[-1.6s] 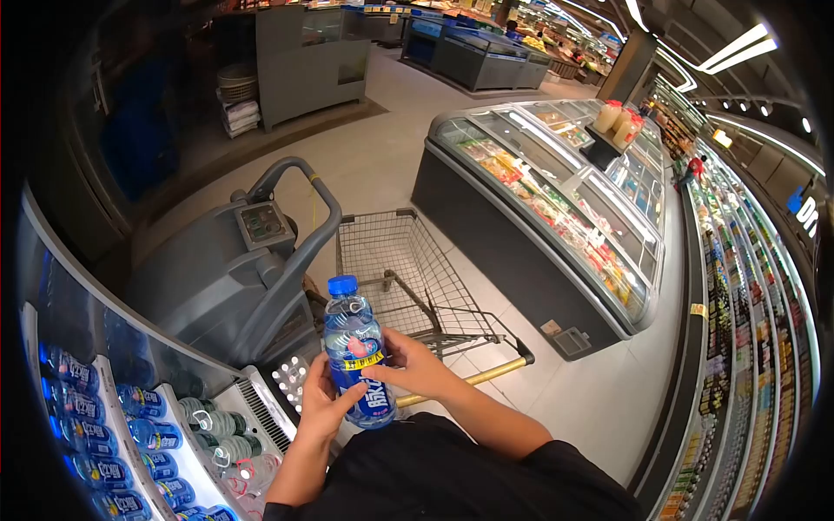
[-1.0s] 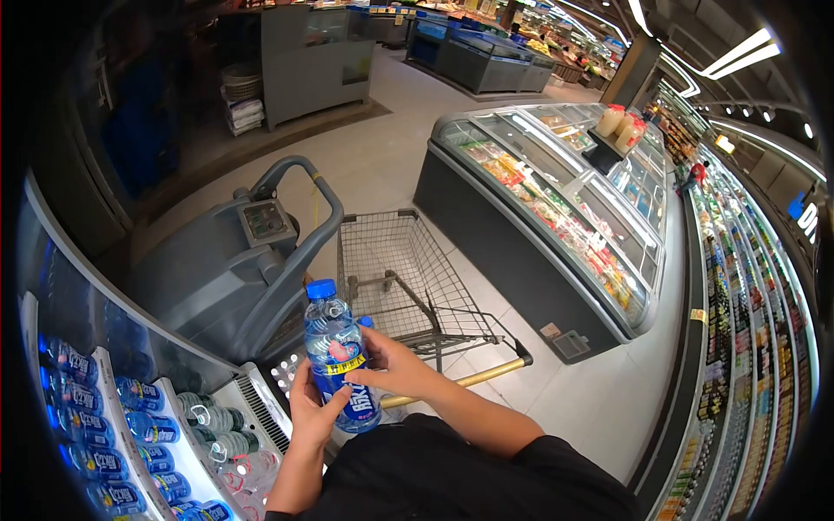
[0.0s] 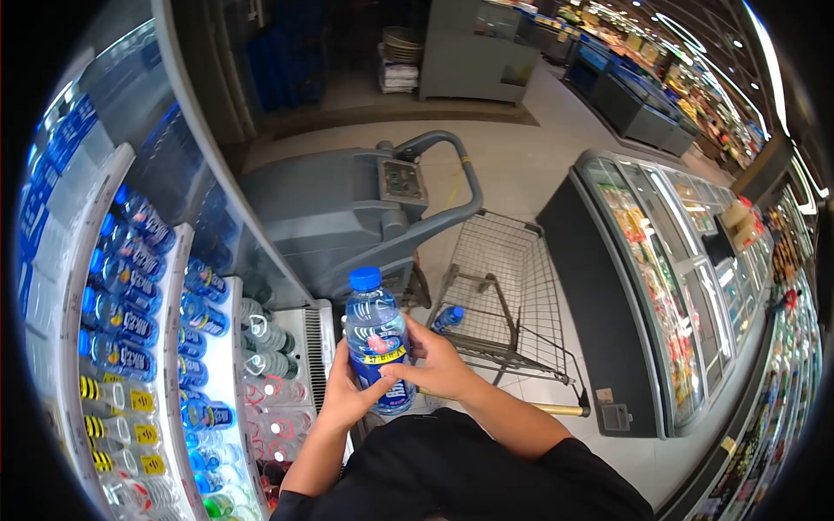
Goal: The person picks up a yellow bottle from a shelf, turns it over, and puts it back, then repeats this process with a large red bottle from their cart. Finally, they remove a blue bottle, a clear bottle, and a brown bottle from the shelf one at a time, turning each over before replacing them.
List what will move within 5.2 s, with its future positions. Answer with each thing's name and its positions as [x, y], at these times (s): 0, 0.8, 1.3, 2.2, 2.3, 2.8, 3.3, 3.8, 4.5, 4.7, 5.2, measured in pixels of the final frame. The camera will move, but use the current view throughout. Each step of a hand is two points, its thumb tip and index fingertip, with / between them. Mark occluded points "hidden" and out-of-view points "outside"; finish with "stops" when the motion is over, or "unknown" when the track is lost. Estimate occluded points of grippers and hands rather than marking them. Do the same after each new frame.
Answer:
blue Mizone drink bottle: [379, 343] [302, 375] [279, 395] [216, 384] [208, 381] [201, 385] stops
black smartphone: hidden hidden hidden hidden hidden hidden hidden hidden [351, 495] [347, 509] [341, 514]
left hand: [395, 377]/[370, 334] [327, 398]/[294, 367] [303, 415]/[274, 388] [249, 422]/[211, 417] [270, 442]/[241, 433] outside/[357, 519] [339, 502]/[327, 494] [361, 457]/[356, 449] [363, 506]/[353, 489] [361, 511]/[360, 503] [338, 506]/[352, 510]
right hand: [386, 372]/[391, 312] [315, 395]/[297, 340] [282, 392]/[271, 365] [226, 398]/[204, 363] [218, 395]/[197, 361] [202, 394]/[184, 369] [252, 387]/[239, 354] [356, 414]/[342, 395] [383, 388]/[377, 379] [387, 383]/[381, 376] [387, 377]/[383, 373]

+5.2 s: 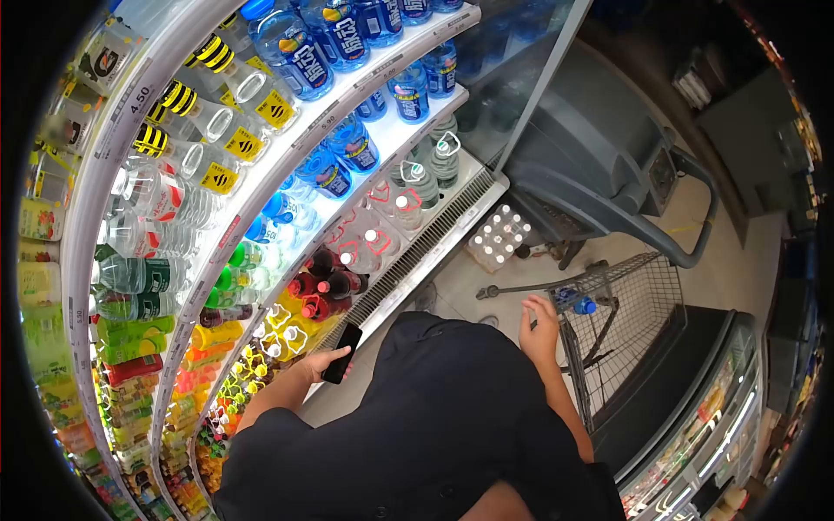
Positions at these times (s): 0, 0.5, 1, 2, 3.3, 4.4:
black smartphone: [341, 353] [342, 346] [342, 344] [342, 335] [355, 355] [345, 365]
left hand: [348, 346]/[352, 358] [332, 324]/[357, 348] [332, 323]/[356, 347] [329, 314]/[356, 335] [373, 359]/[401, 327] [390, 359]/[396, 346]

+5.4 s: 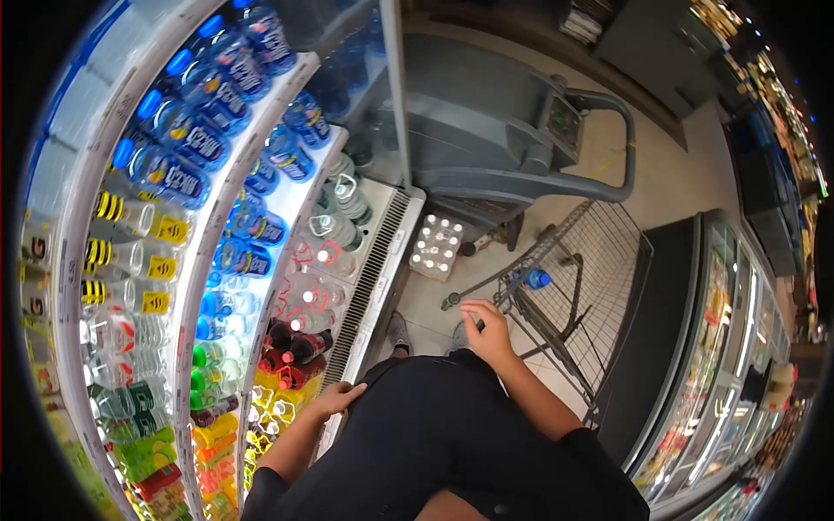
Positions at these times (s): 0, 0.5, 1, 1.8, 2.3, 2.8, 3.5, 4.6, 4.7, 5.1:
blue Mizone drink bottle: [529, 279] [536, 277] [526, 281] [588, 271] [477, 265] [480, 269] [477, 270] [475, 278] [476, 278] [487, 279]
left hand: [365, 385]/[356, 394] [345, 395]/[341, 403] [367, 411]/[362, 415] [484, 302]/[477, 264] [493, 284]/[480, 238] [484, 302]/[467, 234] [472, 312]/[459, 249] [471, 314]/[466, 261] [472, 313]/[471, 263] [486, 315]/[480, 262]
right hand: [469, 313]/[468, 307] [545, 281]/[554, 270] [532, 287]/[538, 275] [608, 274]/[621, 263] [508, 269]/[547, 220] [488, 315]/[511, 256] [472, 326]/[492, 269] [491, 324]/[500, 274] [493, 323]/[502, 274] [503, 324]/[514, 277]

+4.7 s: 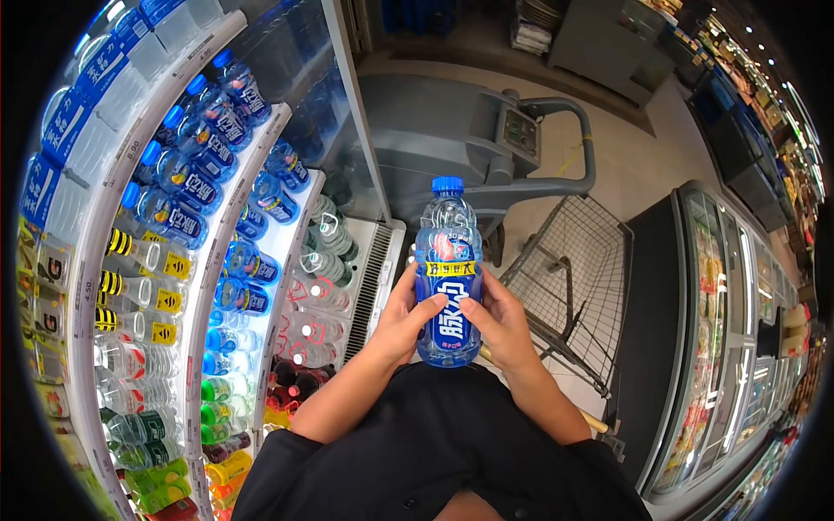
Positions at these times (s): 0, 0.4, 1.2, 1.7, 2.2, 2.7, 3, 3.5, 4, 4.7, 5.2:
left hand: [443, 297]/[438, 258] [456, 298]/[447, 257] [459, 302]/[450, 260] [455, 285]/[447, 260] [445, 297]/[439, 261] [451, 322]/[431, 256] [446, 321]/[430, 258] [454, 313]/[436, 255] [447, 310]/[432, 257] [448, 309]/[431, 262] [437, 296]/[421, 247]
right hand: [463, 303]/[467, 263] [472, 302]/[479, 264] [473, 306]/[478, 270] [450, 322]/[485, 270] [440, 339]/[455, 276] [449, 334]/[456, 283] [443, 339]/[455, 281] [437, 333]/[480, 267] [448, 330]/[454, 278] [444, 328]/[460, 277] [446, 321]/[455, 274]

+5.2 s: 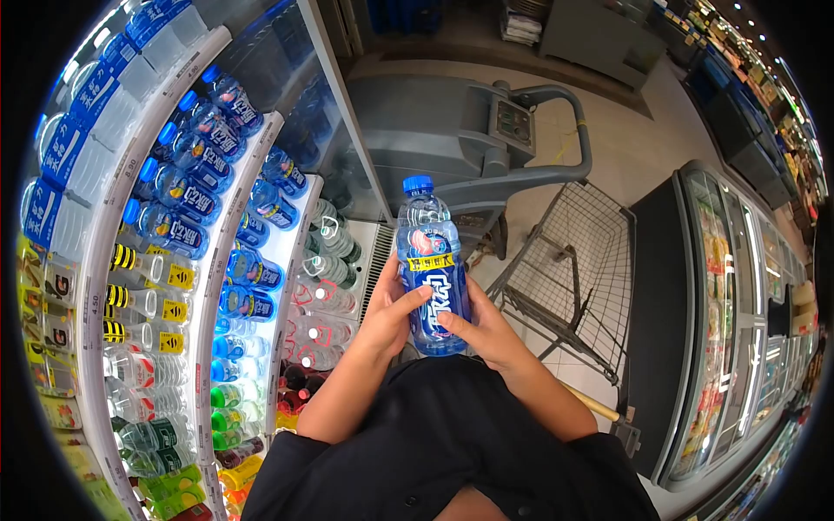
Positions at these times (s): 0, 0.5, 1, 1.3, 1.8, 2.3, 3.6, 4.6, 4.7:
blue Mizone drink bottle: [431, 267] [435, 269] [438, 270] [437, 269] [425, 268] [427, 269] [346, 308] [260, 236] [262, 236]
left hand: [430, 288]/[414, 242] [431, 295]/[422, 245] [434, 293]/[428, 246] [449, 296]/[429, 243] [426, 286]/[409, 234] [424, 287]/[413, 239] [360, 335]/[313, 309] [311, 371]/[284, 349] [312, 370]/[285, 348]

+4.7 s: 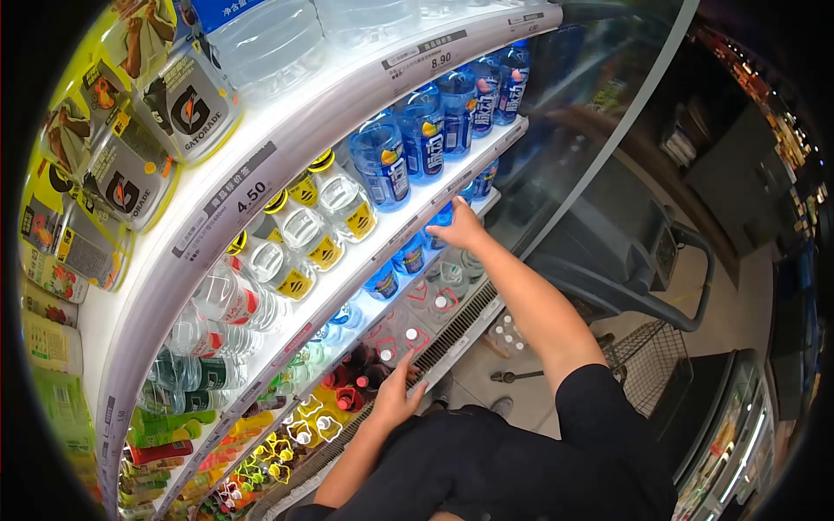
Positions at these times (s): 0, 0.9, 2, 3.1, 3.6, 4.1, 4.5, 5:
wire shopping cart with yellow handle: [641, 371] [641, 371] [630, 408] [635, 426] [654, 417] [672, 406] [673, 405] [663, 423]
left hand: [426, 386]/[410, 351] [462, 364]/[460, 334] [576, 449]/[576, 446] [576, 482]/[574, 473] [610, 480]/[606, 470] [642, 467]/[638, 461] [645, 476]/[640, 471] [632, 517]/[626, 515]
right hand: [428, 230]/[442, 193] [467, 297]/[481, 268] [599, 513]/[603, 509] outside [626, 518]/[626, 517] [655, 502]/[654, 501] [663, 501]/[663, 501] [661, 519]/[661, 518]

